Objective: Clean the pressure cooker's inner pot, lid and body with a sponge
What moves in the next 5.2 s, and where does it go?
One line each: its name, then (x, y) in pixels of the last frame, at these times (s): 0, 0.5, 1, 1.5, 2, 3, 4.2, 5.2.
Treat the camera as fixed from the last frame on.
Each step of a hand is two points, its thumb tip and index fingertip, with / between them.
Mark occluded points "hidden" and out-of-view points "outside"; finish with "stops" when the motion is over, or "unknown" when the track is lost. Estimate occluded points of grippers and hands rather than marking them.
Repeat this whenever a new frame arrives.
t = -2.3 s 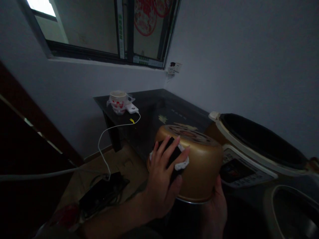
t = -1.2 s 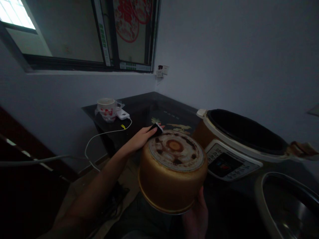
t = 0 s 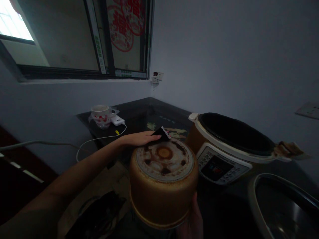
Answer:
gold inner pot: (164, 182) (164, 181) (161, 177) (158, 183) (161, 181) (157, 181) (158, 181) (160, 181)
black and white sponge: (161, 135) (149, 161) (182, 191) (196, 158) (161, 132) (198, 168) (168, 139) (147, 161)
left hand: (164, 137)/(166, 140) (147, 169)/(162, 158) (174, 210)/(203, 193) (201, 162)/(198, 162) (166, 133)/(164, 142) (203, 175)/(201, 177) (171, 143)/(177, 137) (143, 168)/(160, 162)

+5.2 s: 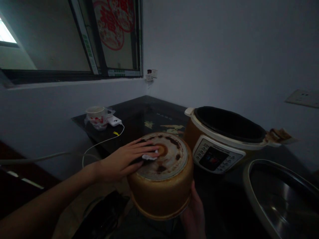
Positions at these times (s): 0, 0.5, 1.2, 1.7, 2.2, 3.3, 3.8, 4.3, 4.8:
gold inner pot: (160, 175) (160, 173) (164, 174) (163, 170) (164, 174) (161, 162) (150, 133) (145, 128) (147, 130)
black and white sponge: (146, 157) (156, 132) (161, 130) (176, 174) (146, 133) (137, 131) (117, 163) (126, 176) (128, 174)
left hand: (143, 164)/(159, 156) (160, 135)/(165, 131) (165, 132)/(169, 132) (172, 189)/(191, 176) (143, 131)/(146, 136) (138, 129)/(143, 122) (110, 153)/(115, 145) (121, 167)/(124, 157) (123, 167)/(123, 156)
right hand: (190, 179)/(182, 172) (190, 180)/(183, 173) (193, 179)/(184, 173) (194, 179)/(185, 174) (195, 178)/(186, 173) (195, 165)/(193, 157) (166, 145)/(166, 133) (146, 147)/(146, 144) (148, 149)/(145, 146)

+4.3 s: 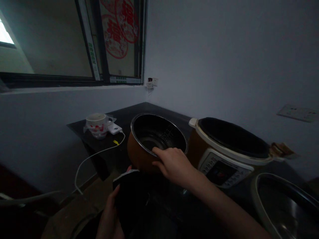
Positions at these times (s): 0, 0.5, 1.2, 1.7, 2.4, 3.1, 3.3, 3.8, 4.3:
gold inner pot: (157, 143) (156, 144) (157, 148) (155, 147) (160, 152) stops
black and white sponge: (130, 194) (131, 191) (134, 193) (166, 213) outside outside outside outside outside
round pressure cooker lid: (288, 210) (288, 210) (288, 210) (288, 210) (288, 210) outside outside outside outside
left hand: (125, 184)/(126, 171) (127, 183)/(126, 169) (131, 185)/(128, 171) unknown
right hand: (154, 162)/(153, 157) (154, 163)/(151, 159) (155, 166)/(152, 162) (154, 164)/(149, 160) outside outside outside outside outside

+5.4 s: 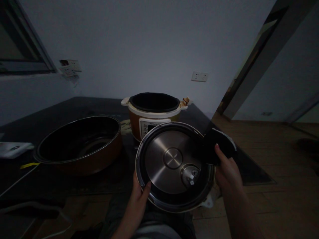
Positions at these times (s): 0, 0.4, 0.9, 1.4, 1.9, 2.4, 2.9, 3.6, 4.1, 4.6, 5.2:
black and white sponge: (217, 147) (209, 140) (207, 138) (204, 139) (197, 138) (196, 138) (196, 138) (166, 167) (175, 148) (166, 159) (177, 153)
round pressure cooker lid: (175, 166) (171, 160) (171, 156) stops
left hand: (148, 176)/(140, 162) (145, 170)/(138, 156) (150, 171)/(140, 155) (151, 175)/(135, 153) (147, 178)/(134, 159) (161, 191)/(137, 160) stops
right hand: (215, 144)/(215, 140) (208, 137)/(209, 134) (207, 135)/(208, 133) (205, 139)/(206, 137) (198, 141)/(198, 134) (197, 140)/(196, 133) (196, 140)/(195, 132) (172, 174)/(158, 159) (180, 158)/(168, 141) (166, 171)/(154, 158) (167, 161)/(169, 147)

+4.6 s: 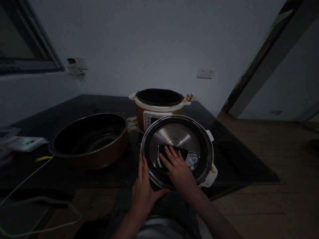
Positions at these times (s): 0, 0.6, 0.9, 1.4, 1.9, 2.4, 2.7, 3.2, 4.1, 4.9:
black and white sponge: (171, 156) (182, 150) (173, 156) (165, 161) (180, 143) (161, 146) (161, 164) (163, 140) (188, 153) (167, 136)
right hand: (171, 168)/(160, 155) (172, 158)/(175, 145) (171, 168)/(167, 151) (166, 175)/(158, 159) (181, 155)/(174, 138) (160, 155)/(151, 142) (164, 175)/(152, 162) (165, 147)/(154, 138) (187, 164)/(182, 148) (168, 146)/(159, 133)

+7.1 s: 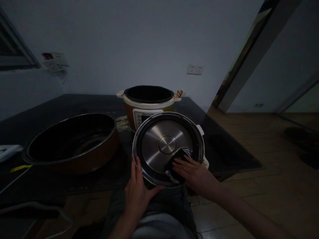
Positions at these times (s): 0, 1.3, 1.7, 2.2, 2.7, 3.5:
black and white sponge: (178, 166) (155, 163) (172, 174) (181, 161) (180, 161) (194, 128)
right hand: (186, 174)/(171, 169) (155, 174)/(148, 166) (177, 180)/(173, 178) (193, 158)/(179, 155) (190, 162)/(180, 159) (205, 133)/(190, 124)

